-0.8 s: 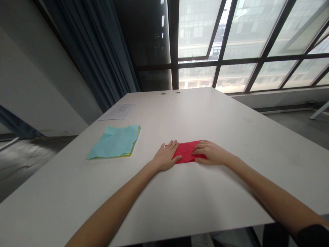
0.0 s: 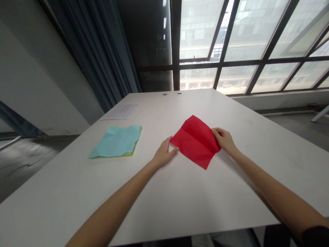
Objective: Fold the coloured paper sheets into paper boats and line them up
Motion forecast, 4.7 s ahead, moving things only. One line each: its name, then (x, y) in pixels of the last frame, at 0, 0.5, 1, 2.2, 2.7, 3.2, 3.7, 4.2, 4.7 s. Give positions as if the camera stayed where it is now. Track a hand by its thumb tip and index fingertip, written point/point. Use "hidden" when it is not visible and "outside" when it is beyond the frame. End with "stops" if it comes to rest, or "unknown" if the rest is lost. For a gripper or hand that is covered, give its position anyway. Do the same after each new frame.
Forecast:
red paper sheet: (196, 141) (192, 146) (188, 146) (189, 151) stops
left hand: (177, 147)/(172, 136) (175, 147)/(173, 144) (166, 145)/(166, 141) (166, 143)/(168, 143) (182, 155)/(183, 144) (184, 159)/(176, 141) unknown
right hand: (212, 130)/(209, 132) (208, 142)/(208, 131) (208, 143)/(204, 135) (209, 142)/(204, 142) (193, 155)/(189, 144) (195, 162)/(192, 142) (202, 160)/(196, 142) (201, 157)/(195, 147) (200, 143)/(198, 145)

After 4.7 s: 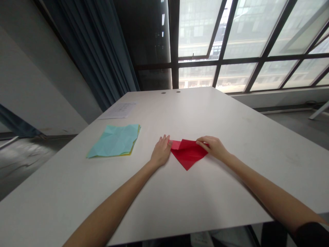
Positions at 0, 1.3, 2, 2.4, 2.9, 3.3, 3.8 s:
left hand: (171, 142)/(169, 136) (166, 143)/(164, 140) (165, 144)/(165, 140) (162, 142)/(164, 140) (161, 142)/(165, 143) (181, 153)/(181, 143) (182, 157)/(175, 141)
right hand: (198, 142)/(196, 144) (201, 144)/(197, 142) (205, 141)/(202, 135) (206, 139)/(203, 137) (208, 140)/(202, 140) (191, 151)/(186, 144) (193, 157)/(189, 142)

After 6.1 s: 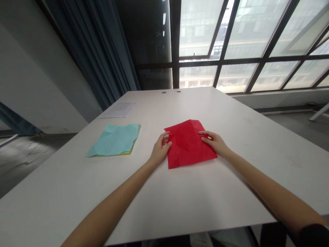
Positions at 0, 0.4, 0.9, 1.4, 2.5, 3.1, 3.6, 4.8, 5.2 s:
red paper sheet: (189, 144) (187, 143) (185, 144) (185, 149) (189, 157) (185, 158) (183, 155) (185, 146) (181, 147)
left hand: (172, 143)/(169, 132) (174, 143)/(175, 138) (174, 143)/(173, 137) (177, 144)/(177, 140) (183, 153)/(183, 153) (180, 150)/(181, 145) (179, 147)/(176, 147) (179, 149)/(181, 145) (180, 153)/(179, 153)
right hand: (202, 138)/(199, 134) (203, 137)/(200, 133) (199, 141)/(196, 136) (194, 142)/(192, 140) (194, 144)/(193, 140) (192, 148)/(190, 146) (195, 139)/(189, 141) (195, 140)/(196, 135) (189, 151)/(187, 152)

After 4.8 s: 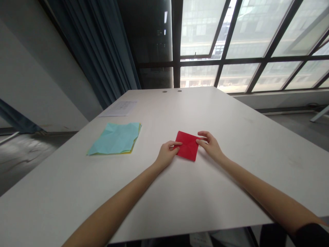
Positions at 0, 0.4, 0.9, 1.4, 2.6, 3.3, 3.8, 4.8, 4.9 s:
left hand: (180, 148)/(182, 145) (182, 153)/(180, 152) (185, 158)/(187, 147) (177, 150)/(179, 143) (176, 149)/(175, 146) (180, 151)/(179, 149) (183, 152)/(182, 152) (175, 146)/(174, 144) (174, 147)/(174, 144)
right hand: (197, 140)/(198, 135) (190, 151)/(188, 151) (190, 153)/(188, 150) (193, 149)/(190, 148) (196, 147)/(195, 145) (192, 151)/(190, 149) (190, 152)/(187, 149) (191, 151)/(190, 147) (191, 151)/(190, 147)

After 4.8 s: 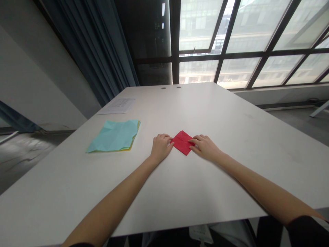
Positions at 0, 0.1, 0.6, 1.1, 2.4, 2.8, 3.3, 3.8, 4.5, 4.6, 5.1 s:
red paper sheet: (183, 143) (183, 142) (183, 143) (183, 142) (183, 142) (183, 139) (183, 132) (184, 129) (191, 126) (189, 129) (183, 140)
right hand: (190, 147)/(189, 143) (190, 147)/(189, 143) (190, 147)/(189, 143) (191, 148)/(184, 144) (191, 152)/(187, 155) (189, 152)/(188, 153) (191, 140)/(199, 128) (195, 135)/(197, 129) (202, 137)/(196, 134) (199, 139)/(194, 138) (188, 153)/(186, 153)

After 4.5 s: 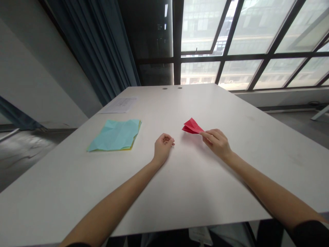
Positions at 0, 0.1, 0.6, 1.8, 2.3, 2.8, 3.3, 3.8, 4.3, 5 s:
red paper sheet: (192, 127) (191, 130) (185, 141) (184, 145) (183, 145) (182, 144) (182, 144) (183, 145) stops
left hand: (174, 139)/(171, 140) (174, 140)/(172, 141) (176, 145)/(175, 143) (174, 145)/(177, 144) (177, 146)/(180, 145) (173, 143)/(174, 140) (173, 145)/(176, 141) (173, 144)/(175, 142) (175, 148)/(180, 148) (175, 147)/(179, 145)
right hand: (203, 138)/(198, 135) (201, 140)/(195, 139) (190, 154)/(187, 153) (198, 144)/(191, 144) (191, 150)/(186, 148) (191, 150)/(186, 148) (191, 150)/(187, 148) (191, 150)/(187, 148) (190, 150)/(186, 146) (191, 155)/(187, 156)

